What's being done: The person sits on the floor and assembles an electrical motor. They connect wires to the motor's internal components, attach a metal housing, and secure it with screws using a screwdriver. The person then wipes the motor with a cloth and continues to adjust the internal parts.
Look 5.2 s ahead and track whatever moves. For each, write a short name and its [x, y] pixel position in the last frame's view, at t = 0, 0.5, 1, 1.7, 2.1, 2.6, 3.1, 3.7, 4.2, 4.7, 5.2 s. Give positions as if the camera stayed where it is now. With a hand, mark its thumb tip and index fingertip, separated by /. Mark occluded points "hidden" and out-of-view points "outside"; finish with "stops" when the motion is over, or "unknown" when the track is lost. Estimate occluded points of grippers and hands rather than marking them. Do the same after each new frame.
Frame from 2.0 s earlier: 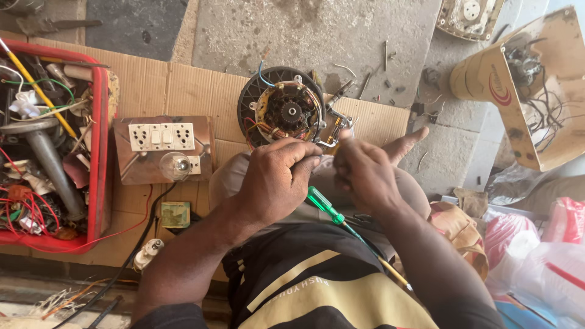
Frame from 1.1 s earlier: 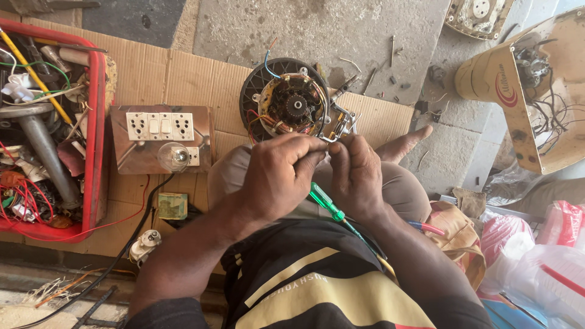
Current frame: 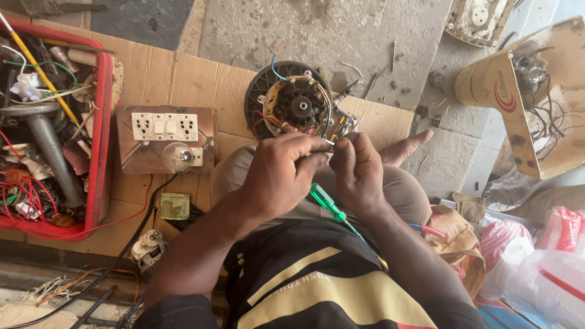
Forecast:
black motor lead wire: [329, 143] [304, 68] [300, 69] [309, 72] [302, 73] [303, 67] [301, 65] [302, 66] [313, 72] [293, 71] [282, 69]
left hand: [327, 156]/[330, 144] [280, 68]/[281, 60] [294, 80]/[304, 75] [293, 76]/[296, 71] [297, 83]/[304, 78] [302, 81]/[307, 75] [307, 83]/[309, 76] [303, 80]/[306, 74] [304, 83]/[307, 75] [284, 86]/[290, 77] [275, 88]/[279, 78]
right hand: [341, 144]/[336, 153] [332, 82]/[334, 52] [304, 73]/[303, 66] [331, 79]/[310, 45] [310, 80]/[308, 69] [330, 66]/[326, 89] [321, 82]/[325, 73] [323, 86]/[321, 71] [338, 72]/[332, 73] [302, 79]/[305, 74] [286, 70]/[297, 76]

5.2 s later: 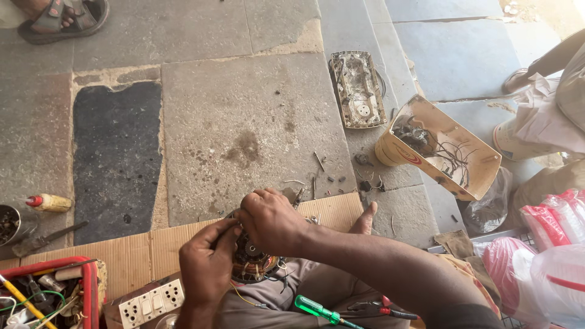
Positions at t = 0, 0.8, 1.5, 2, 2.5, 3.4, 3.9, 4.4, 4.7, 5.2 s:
metal motor end bracket with brass brush holders: [313, 221] [313, 221] [313, 221] [313, 221] [313, 221] [321, 228] [328, 242] [310, 246] [302, 249] [301, 250]
black motor lead wire: [236, 214] [229, 220] [222, 229] [216, 227] hidden hidden hidden hidden hidden hidden
left hand: [236, 230]/[237, 220] [230, 229]/[232, 222] [227, 237]/[231, 226] [229, 235]/[231, 226] [229, 237]/[227, 228] [230, 293]/[228, 282] [291, 279]/[288, 266] [286, 284]/[297, 265] [286, 282]/[301, 267] [287, 283]/[302, 269]
right hand: [238, 215]/[249, 214] [230, 219]/[227, 219] [223, 233]/[221, 225] [221, 230]/[223, 224] [293, 180]/[291, 178] [324, 225]/[323, 219] [341, 249]/[335, 228] [328, 253]/[316, 228] [322, 257]/[308, 231] [321, 256]/[307, 231]

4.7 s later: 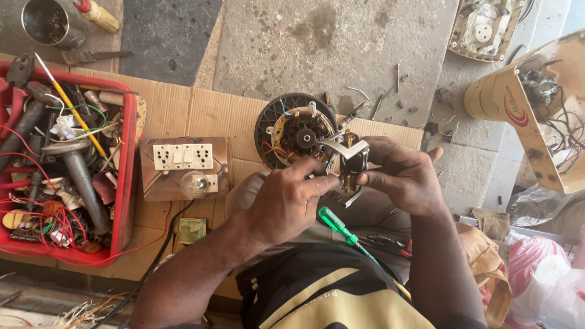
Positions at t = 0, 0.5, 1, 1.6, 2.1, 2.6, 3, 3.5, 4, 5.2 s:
metal motor end bracket with brass brush holders: [349, 164] [347, 165] [343, 165] [342, 167] [340, 163] [341, 163] [333, 165] [313, 163] [308, 161] [315, 160]
left hand: [317, 188]/[339, 181] [317, 190]/[339, 184] [316, 189]/[340, 185] [320, 190]/[337, 186] [323, 187]/[336, 182] [321, 187]/[336, 185] [328, 187]/[332, 182] [308, 199]/[286, 130] [307, 160]/[304, 143] [303, 150]/[308, 140]
right hand: [364, 180]/[359, 150] [363, 179]/[358, 148] [360, 180]/[354, 150] [359, 182]/[355, 151] [357, 178]/[352, 147] [359, 173]/[351, 143] [353, 181]/[349, 150] [335, 177]/[327, 141] [354, 138]/[373, 124] [355, 180]/[350, 169]

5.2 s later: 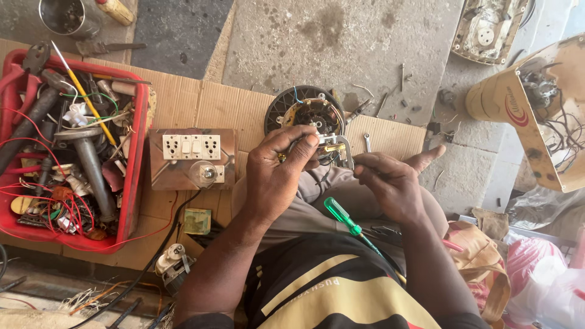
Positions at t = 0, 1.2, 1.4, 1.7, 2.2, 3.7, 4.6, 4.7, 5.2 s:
metal motor end bracket with brass brush holders: [324, 148] [320, 146] [323, 148] [324, 147] [330, 149] [300, 152] [323, 148] [327, 151] [337, 155]
small yellow-handled screwdriver: hidden [353, 141] [355, 144] [389, 136] [373, 174] hidden [355, 175] [357, 176] [374, 169]
left hand: [312, 139]/[317, 131] [296, 144]/[302, 136] [299, 145]/[306, 137] [301, 147]/[306, 139] [311, 153]/[311, 141] [270, 146]/[274, 142] [298, 148]/[301, 142] [302, 151]/[304, 144] [346, 149]/[339, 136]
right hand: [360, 173]/[355, 163] [351, 155]/[351, 145] [363, 155]/[356, 149] [393, 148]/[391, 136] [358, 162]/[361, 141] [322, 171]/[319, 152] [397, 137]/[363, 134] [393, 133]/[360, 132] [356, 160]/[341, 151]

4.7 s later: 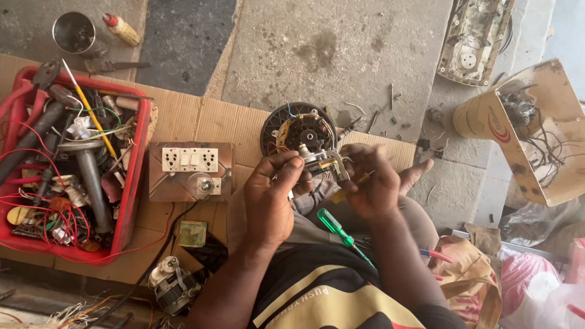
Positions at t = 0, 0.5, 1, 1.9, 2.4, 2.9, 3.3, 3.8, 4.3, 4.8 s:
metal motor end bracket with brass brush holders: [320, 163] [330, 167] [334, 158] [319, 148] [303, 145] [303, 141] [313, 140] [332, 134] [329, 135] [324, 142]
small yellow-handled screwdriver: [349, 187] [366, 180] [369, 184] [354, 189] [350, 178] [352, 179] [360, 176] [369, 173] stops
left hand: [296, 163]/[298, 156] [337, 160]/[331, 148] [302, 154]/[300, 147] [326, 177]/[325, 173] [317, 172]/[308, 176] [316, 166]/[307, 170] [315, 165]/[312, 164] [325, 163]/[328, 163] [329, 167]/[328, 167] [332, 167]/[328, 170]
right hand: [383, 147]/[352, 147] [349, 172]/[334, 164] [359, 171]/[353, 160] [333, 166]/[334, 151] [319, 170]/[319, 149] [318, 170]/[318, 149] [330, 175]/[328, 143] [351, 159]/[345, 146] [352, 160]/[346, 150] [347, 172]/[341, 144]

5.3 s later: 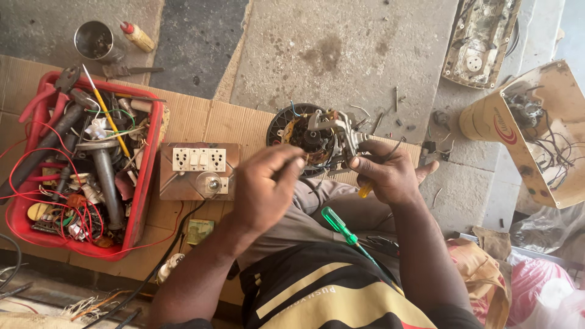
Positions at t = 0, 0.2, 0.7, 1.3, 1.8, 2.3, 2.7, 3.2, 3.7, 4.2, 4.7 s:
metal motor end bracket with brass brush holders: [336, 137] [335, 136] [328, 142] [301, 131] [298, 133] [302, 135] [308, 136] [335, 136] stops
small yellow-handled screwdriver: [376, 175] [376, 175] [356, 176] [334, 177] [335, 174] [338, 172] [352, 173] [368, 175] [374, 170] stops
left hand: [300, 160]/[301, 153] [287, 144]/[286, 135] [283, 118]/[277, 102] [256, 93]/[257, 80] [262, 120]/[274, 104] [269, 130]/[265, 129] [289, 129]/[290, 118] [319, 121]/[315, 117] stops
right hand: [353, 161]/[351, 150] [352, 165]/[351, 146] [353, 160]/[353, 149] [318, 144]/[310, 139] [319, 143]/[309, 141] [322, 139]/[312, 140] [332, 145]/[325, 145] [363, 142]/[351, 139] [361, 139]/[349, 140] stops

